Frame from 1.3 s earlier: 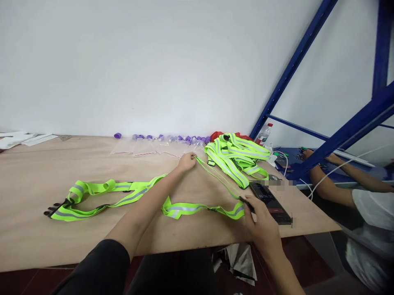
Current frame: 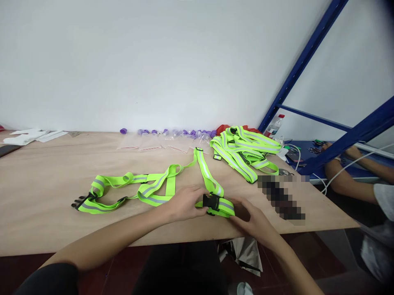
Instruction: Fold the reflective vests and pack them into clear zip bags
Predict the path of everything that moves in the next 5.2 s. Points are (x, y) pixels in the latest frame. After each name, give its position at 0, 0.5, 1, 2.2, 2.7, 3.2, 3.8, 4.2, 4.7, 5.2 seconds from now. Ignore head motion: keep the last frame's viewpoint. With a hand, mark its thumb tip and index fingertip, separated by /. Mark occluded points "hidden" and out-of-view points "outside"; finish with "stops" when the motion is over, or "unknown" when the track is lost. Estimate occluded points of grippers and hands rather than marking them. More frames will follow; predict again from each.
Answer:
left hand: (208, 208)/(211, 197) (202, 207)/(207, 194) (199, 211)/(204, 193) (192, 228)/(194, 217) (152, 197)/(136, 206) (159, 192)/(147, 195) unknown
right hand: (231, 213)/(227, 198) (238, 210)/(227, 196) (218, 215)/(213, 195) (214, 216)/(205, 211) (209, 214)/(205, 216) (205, 213)/(204, 215) stops

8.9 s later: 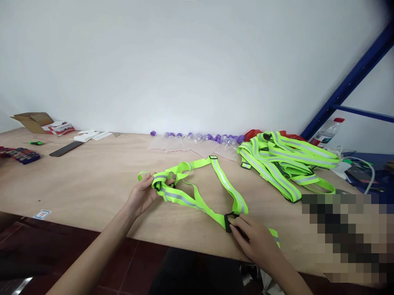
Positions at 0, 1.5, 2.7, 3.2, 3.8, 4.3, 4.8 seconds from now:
left hand: (157, 174)/(156, 177) (166, 190)/(167, 193) (158, 205)/(162, 199) (162, 220)/(159, 216) (124, 210)/(130, 204) (130, 199)/(124, 204) (243, 258)/(237, 221)
right hand: (234, 224)/(230, 226) (233, 224)/(229, 225) (234, 222)/(231, 222) (236, 221)/(233, 220) (237, 222)/(234, 219) (237, 221)/(234, 220) (242, 219)/(238, 219)

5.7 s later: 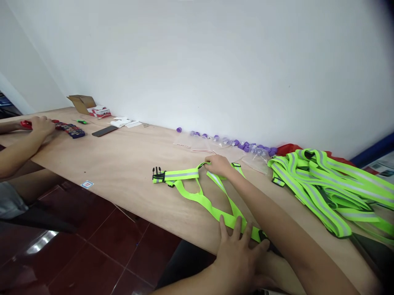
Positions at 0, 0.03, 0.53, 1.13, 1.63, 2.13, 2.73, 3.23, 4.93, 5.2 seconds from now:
neon green reflective strap vest: (212, 193) (213, 192) (220, 192) (227, 192) (227, 194) (229, 197) (229, 193) (227, 194) (230, 199) (231, 200)
left hand: (287, 290)/(273, 237) (287, 290)/(273, 237) (280, 281)/(266, 234) (263, 260)/(251, 224) (260, 260)/(251, 224) (260, 258)/(251, 225) (263, 259)/(253, 224) (266, 264)/(252, 224) (197, 176)/(190, 170) (195, 185)/(194, 174)
right hand: (207, 165)/(205, 165) (207, 165)/(205, 164) (205, 166)/(204, 167) (211, 162)/(213, 159) (223, 165)/(222, 166) (231, 172)/(230, 170) (220, 159)/(221, 158) (188, 170)/(193, 169) unknown

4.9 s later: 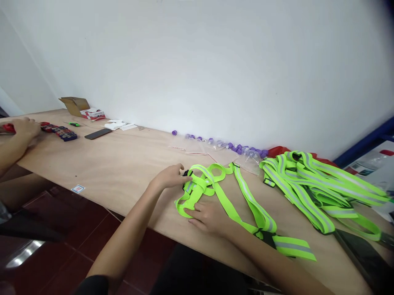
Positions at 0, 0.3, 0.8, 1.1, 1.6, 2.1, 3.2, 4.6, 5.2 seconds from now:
neon green reflective strap vest: (224, 199) (225, 201) (224, 200) (223, 202) (223, 201) (227, 203) (232, 205) (232, 206) (229, 203)
left hand: (192, 177)/(185, 172) (190, 186)/(190, 176) (185, 180)/(179, 184) (177, 178)/(179, 185) (180, 175)/(178, 180) (191, 185)/(192, 188) (179, 187)/(179, 182) (180, 206)/(180, 185) (194, 201)/(196, 185)

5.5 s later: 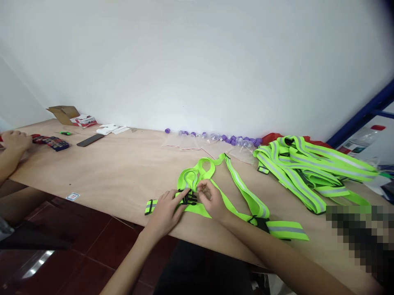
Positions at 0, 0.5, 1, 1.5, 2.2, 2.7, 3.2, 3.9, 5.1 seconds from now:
neon green reflective strap vest: (224, 197) (215, 191) (216, 188) (210, 190) (214, 192) (217, 196) (214, 189) (211, 184) (222, 191)
left hand: (185, 203)/(190, 188) (187, 215)/(194, 200) (187, 217)/(196, 205) (178, 199)/(181, 188) (175, 214)/(178, 200) (178, 214)/(179, 203) (179, 214)/(180, 202) (180, 215)/(183, 198) (207, 213)/(208, 196)
right hand: (199, 192)/(197, 189) (198, 173)/(191, 172) (196, 154)/(201, 153) (205, 178)/(206, 178) (220, 200)/(214, 196) (213, 188)/(203, 181) (211, 162)/(207, 162) (193, 148)/(187, 141) (270, 229)/(261, 209)

